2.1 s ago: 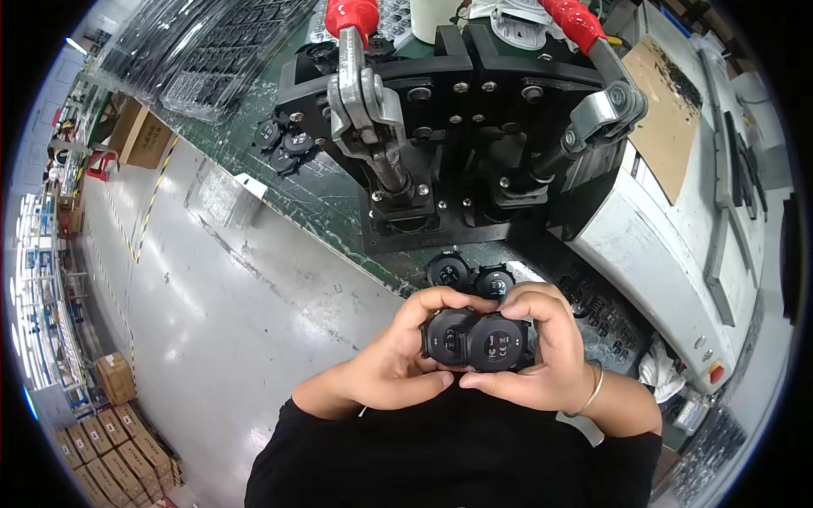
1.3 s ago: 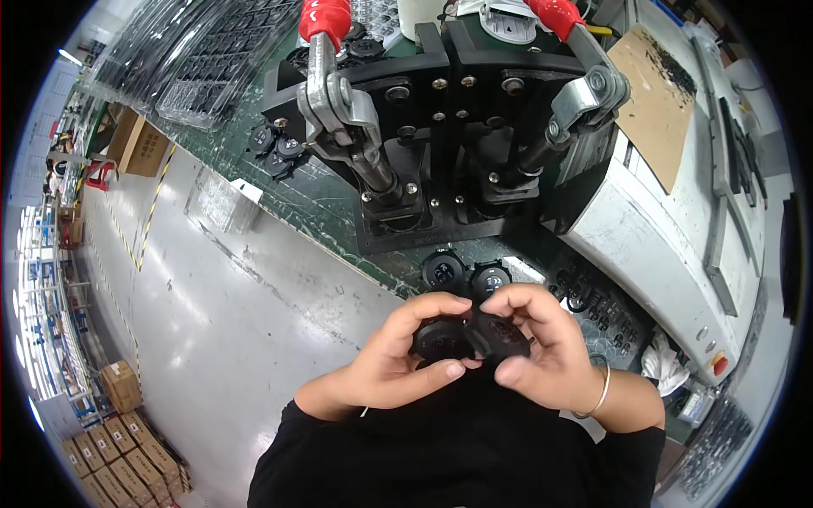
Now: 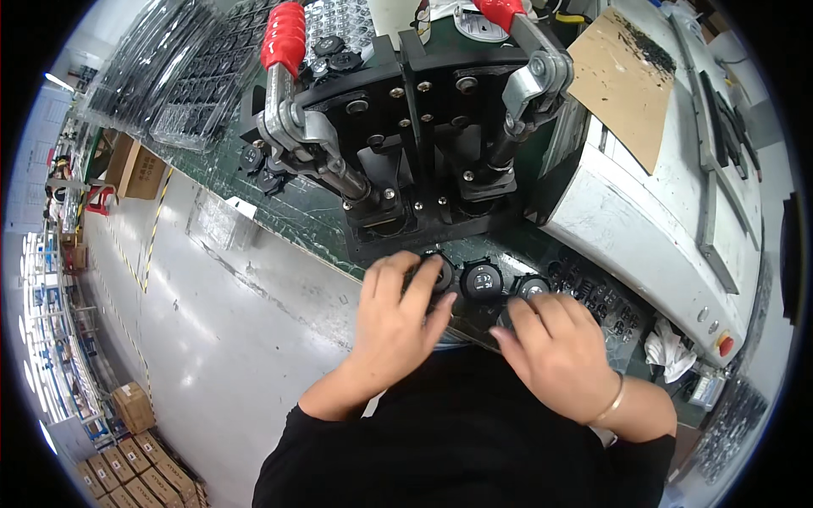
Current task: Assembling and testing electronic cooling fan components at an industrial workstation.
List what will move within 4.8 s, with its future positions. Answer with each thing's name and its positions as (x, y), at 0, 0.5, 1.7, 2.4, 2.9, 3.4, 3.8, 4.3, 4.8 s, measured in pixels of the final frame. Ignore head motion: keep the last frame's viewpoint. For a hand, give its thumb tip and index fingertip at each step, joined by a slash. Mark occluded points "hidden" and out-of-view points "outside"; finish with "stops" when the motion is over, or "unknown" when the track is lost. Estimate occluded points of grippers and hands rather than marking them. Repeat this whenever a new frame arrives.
round black plastic casing: (532, 292) hidden hidden hidden (582, 325) (589, 325) (581, 325) stops
round black plastic casing: (433, 273) (398, 273) hidden hidden hidden hidden hidden hidden hidden
round black plastic casing: (481, 282) (484, 247) hidden hidden hidden hidden hidden hidden hidden
red-handled toggle clamp lever: (285, 38) (285, 38) (285, 38) (364, 250) (367, 284) stops
white wiping cloth: (668, 351) (668, 351) (668, 351) (668, 351) (658, 348) (677, 401) (680, 384) stops
left hand: (444, 299)/(434, 267) (410, 286)/(397, 255) (235, 106)/(218, 62) (477, 445)/(448, 384) (464, 473)/(492, 444) (560, 351)/(577, 323) (561, 345)/(578, 309) stops
right hand: (500, 336)/(516, 304) (485, 270)/(483, 224) (489, 225)/(462, 185) (529, 392)/(542, 343) (656, 343)/(671, 340) (725, 427)/(728, 411) (719, 374)/(722, 372) stops

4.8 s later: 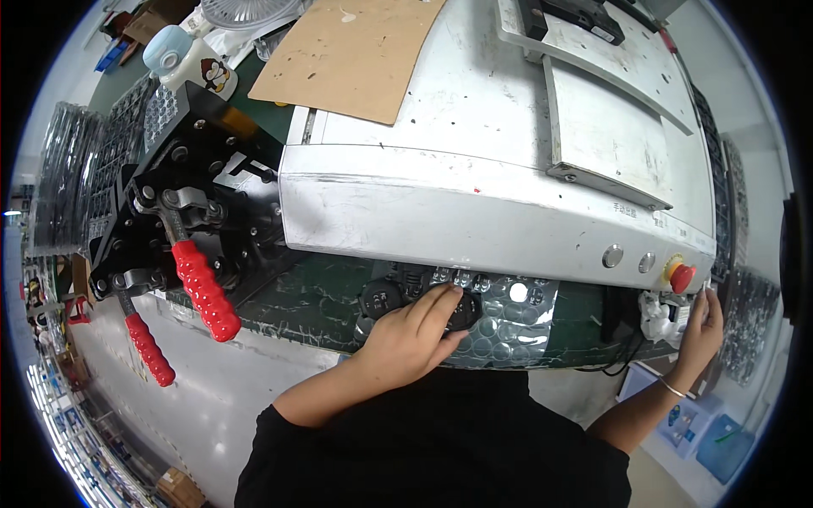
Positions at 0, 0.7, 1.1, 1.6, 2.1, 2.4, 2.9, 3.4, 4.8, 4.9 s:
round black plastic casing: (461, 310) (462, 303) hidden hidden hidden hidden (463, 311) (442, 355) hidden hidden
white wiping cloth: (664, 315) (604, 330) hidden hidden hidden hidden (609, 328) stops
left hand: (460, 335)/(452, 288) (458, 334)/(455, 287) (490, 289)/(485, 247) (489, 245)/(485, 207) (508, 294)/(503, 240) (480, 321)/(472, 253) (465, 330)/(439, 272) (452, 374)/(426, 331) unknown
right hand: (707, 296)/(710, 293) (470, 327)/(466, 315) (424, 306)/(404, 274) (393, 292)/(374, 270) (468, 268)/(465, 251) (566, 309)/(556, 288) (624, 326)/(636, 311) (504, 339)/(509, 307) (505, 330)/(510, 303) (505, 330)/(510, 303)

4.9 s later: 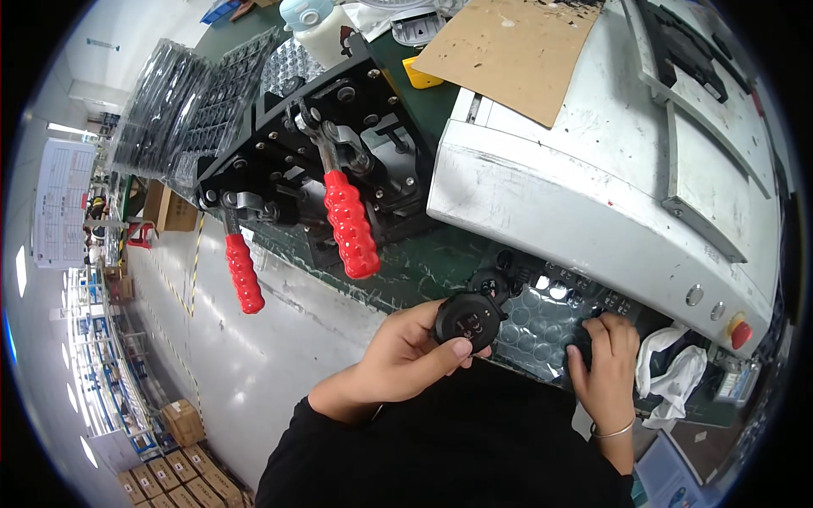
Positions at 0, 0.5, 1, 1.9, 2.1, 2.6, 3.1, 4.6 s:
round black plastic casing: (489, 287) (489, 287) (489, 287) (489, 287) (489, 287) (489, 287) (489, 287) (425, 284)
round black plastic casing: hidden (490, 351) (549, 327) (552, 328) (552, 328) (550, 329) hidden (489, 283)
white wiping cloth: (669, 371) (664, 357) (705, 400) (693, 393) (693, 394) (656, 379) (648, 383) (651, 376)
right hand: (578, 351)/(592, 325) (657, 347)/(679, 336) (746, 408)/(751, 396) (751, 372)/(751, 373) (750, 371)/(752, 373) (624, 381)/(626, 370) (560, 359)/(556, 328) (590, 357)/(583, 336)

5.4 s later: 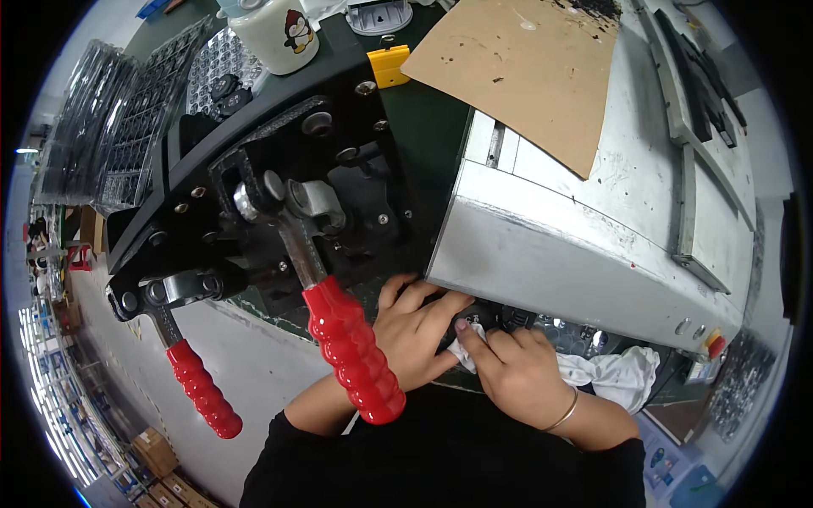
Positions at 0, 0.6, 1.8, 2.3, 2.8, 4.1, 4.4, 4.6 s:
white wiping cloth: (597, 371) (624, 364) (581, 344) stops
right hand: (485, 357)/(466, 331) (569, 354)/(563, 333) (624, 335)/(658, 308) (624, 323)/(650, 304) (625, 328)/(653, 308) (623, 322)/(660, 306) (617, 322)/(658, 311) (598, 315)/(642, 298)

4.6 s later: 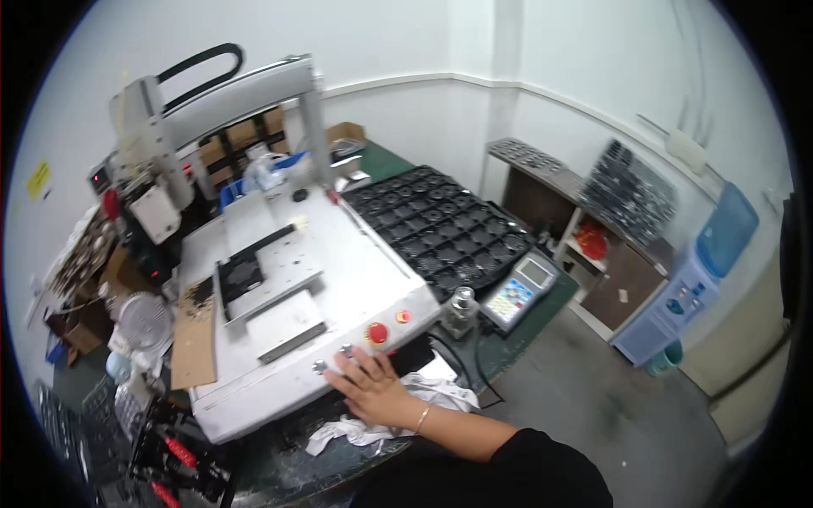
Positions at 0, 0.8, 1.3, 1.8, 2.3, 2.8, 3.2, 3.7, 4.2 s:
stack of black plastic casings: hidden hidden hidden hidden hidden hidden (441, 182) (437, 188) (350, 201)
right hand: (348, 399)/(327, 373) (368, 399)/(353, 373) (449, 225)/(451, 220) (431, 217)/(442, 209) (446, 217)/(455, 209) (463, 209)/(470, 201) (447, 194)/(452, 184) (434, 202)/(439, 190) (345, 210)/(346, 199)

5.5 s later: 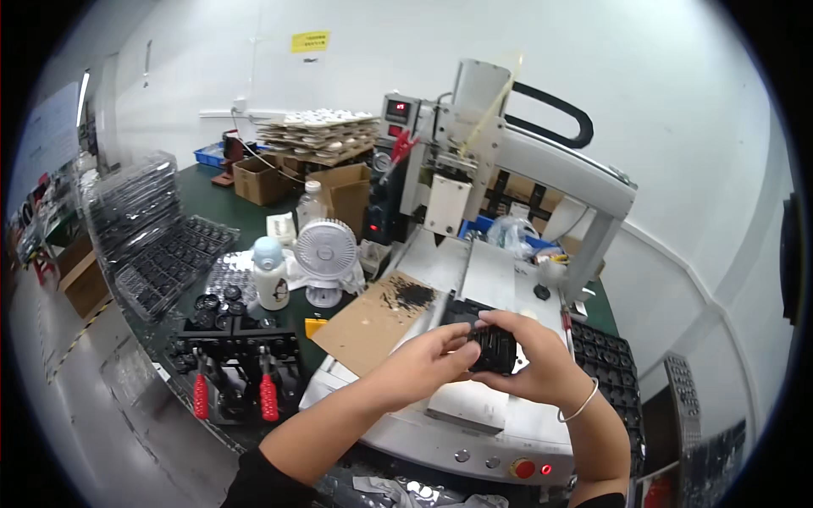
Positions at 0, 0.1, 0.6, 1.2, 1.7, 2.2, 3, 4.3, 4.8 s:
stack of black plastic casings: (490, 349) (475, 343) (483, 339) (466, 366) (463, 366) (464, 373) (467, 370) (547, 341) (547, 341)
left hand: (471, 355)/(476, 334) (469, 323)/(482, 320) (482, 362)/(486, 309) (468, 339)/(477, 342) (478, 363)/(485, 351) (480, 369)/(487, 358) (468, 355)/(480, 347) (461, 366)/(466, 334) (448, 373)/(449, 356)
right hand: (479, 378)/(486, 318) (463, 372)/(469, 312) (484, 336)/(477, 316) (450, 381)/(455, 333) (447, 382)/(459, 326) (449, 389)/(466, 324) (448, 388)/(461, 331) (564, 323)/(564, 293) (552, 344)/(560, 341)

